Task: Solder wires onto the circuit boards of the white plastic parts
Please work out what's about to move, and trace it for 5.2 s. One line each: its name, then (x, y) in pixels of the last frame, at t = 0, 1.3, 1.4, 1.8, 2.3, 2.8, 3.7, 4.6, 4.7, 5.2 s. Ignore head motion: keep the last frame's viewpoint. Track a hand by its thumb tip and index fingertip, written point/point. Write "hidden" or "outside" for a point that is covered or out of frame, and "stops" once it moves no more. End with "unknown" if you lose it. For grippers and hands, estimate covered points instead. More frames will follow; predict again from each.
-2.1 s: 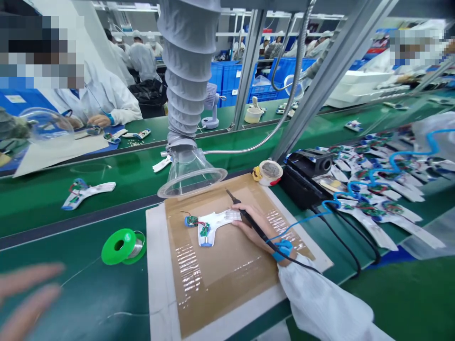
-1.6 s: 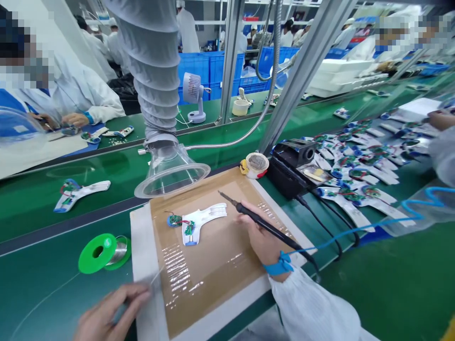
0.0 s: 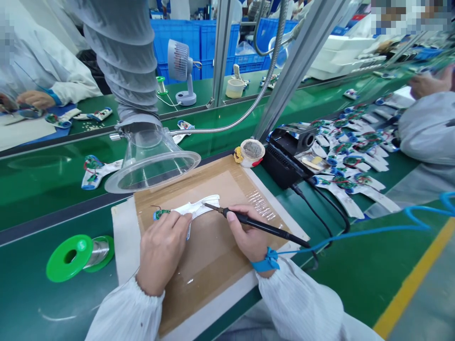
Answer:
black soldering iron: (256, 224) (246, 225) (245, 234) (225, 221) (224, 213) (223, 213) (228, 219) (240, 227) stops
white plastic part with circuit board: (191, 211) (187, 214) (186, 215) (191, 226) (192, 227) (193, 227) (192, 229) (202, 222) stops
left hand: (185, 219)/(188, 218) (155, 228)/(150, 228) (162, 210)/(157, 217) (178, 211)/(183, 209) (185, 211)/(187, 209) (192, 204)/(189, 210) (193, 204)/(192, 209) (211, 212)/(204, 219) (206, 209)/(199, 216) (214, 212)/(207, 218)
right hand: (229, 212)/(228, 209) (228, 218)/(226, 207) (225, 221)/(220, 214) (205, 211)/(201, 201) (201, 203)/(200, 191) (200, 205)/(200, 190) (201, 218)/(207, 194) (219, 223)/(218, 203) stops

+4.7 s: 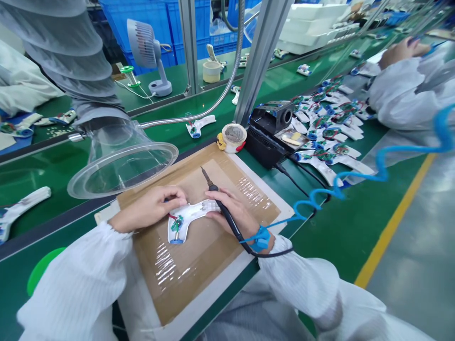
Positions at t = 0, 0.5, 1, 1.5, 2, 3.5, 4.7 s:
black soldering iron: (226, 212) (226, 211) (258, 218) (250, 222) (255, 224) (250, 220) (247, 221)
left hand: (190, 201)/(185, 209) (200, 203)/(194, 210) (196, 203)/(192, 209) stops
right hand: (207, 213)/(203, 193) (207, 211)/(203, 192) (241, 208)/(236, 204) (229, 214)/(225, 212) (234, 212)/(228, 211) (231, 211)/(227, 208) (226, 212)/(223, 209)

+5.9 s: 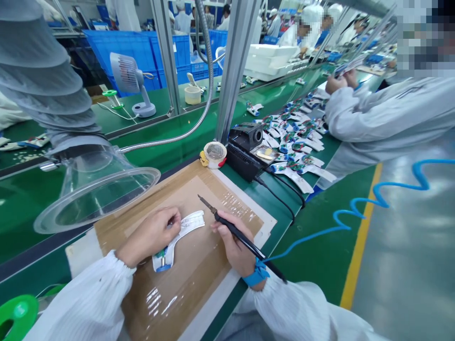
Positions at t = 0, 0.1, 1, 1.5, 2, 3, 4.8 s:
black soldering iron: (235, 231) (237, 231) (237, 229) (235, 233) (230, 233) (228, 233) (218, 241)
white plastic part with circuit board: (176, 233) (176, 232) (173, 234) (174, 240) (165, 254) outside (9, 206)
left hand: (182, 222)/(178, 228) (182, 222)/(178, 228) (152, 243)/(140, 220) (168, 266)/(151, 272) (146, 285)/(138, 290) outside unknown
right hand: (221, 224)/(216, 212) (221, 224)/(217, 212) (224, 222)/(225, 215) (220, 229)/(227, 220) (217, 233)/(225, 220) (214, 233)/(219, 220) (200, 238)/(201, 230)

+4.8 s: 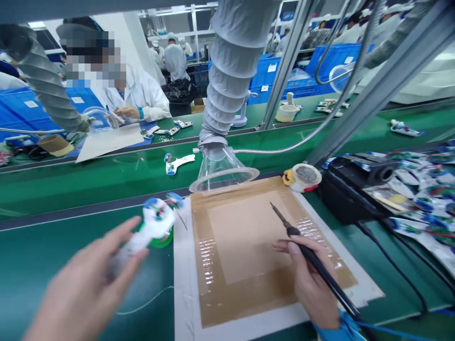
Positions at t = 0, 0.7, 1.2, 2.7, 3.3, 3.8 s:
black soldering iron: (311, 258) (272, 249) (275, 238) (310, 247) stops
white plastic part with circuit board: hidden (246, 240) (248, 231) (258, 223) stops
thin silver solder wire: (132, 310) (132, 310) (135, 275) (182, 250) (174, 253) (171, 254)
right hand: (289, 244)/(289, 238) (246, 255)/(255, 225) (259, 232)/(253, 217) (279, 231)/(279, 228) (281, 233)/(280, 233) (282, 233)/(279, 233)

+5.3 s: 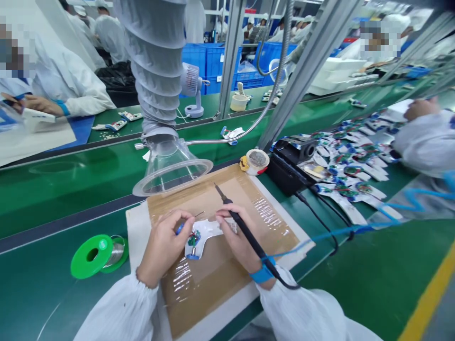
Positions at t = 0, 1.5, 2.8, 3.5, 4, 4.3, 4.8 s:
black soldering iron: (243, 226) (237, 226) (275, 239) (269, 244) (274, 244) (273, 242) (260, 227)
white plastic part with circuit board: (203, 231) (208, 234) (215, 228) stops
left hand: (192, 219)/(193, 223) (203, 217)/(199, 226) (208, 225)/(209, 230) stops
right hand: (221, 217)/(221, 209) (213, 218)/(214, 205) (258, 229)/(252, 224) (249, 234)/(246, 231) (254, 233)/(251, 230) (254, 231)/(250, 226) (241, 218)/(241, 209)

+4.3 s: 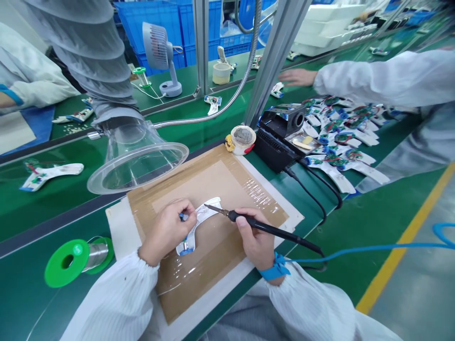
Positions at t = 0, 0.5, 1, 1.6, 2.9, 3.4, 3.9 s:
black soldering iron: (257, 224) (244, 211) (248, 209) (255, 224) (259, 222) stops
thin silver solder wire: (46, 306) (46, 306) (46, 306) (46, 306) (46, 306) (46, 306) outside
left hand: (193, 215)/(193, 219) (193, 214)/(192, 219) (193, 212)/(193, 217) (194, 212)/(193, 218) (190, 215)/(192, 219) (190, 225)/(180, 198) (124, 243)/(130, 262)
right hand: (238, 216)/(234, 211) (224, 205)/(223, 195) (231, 203)/(228, 195) (235, 218)/(231, 212) (246, 214)/(242, 205) stops

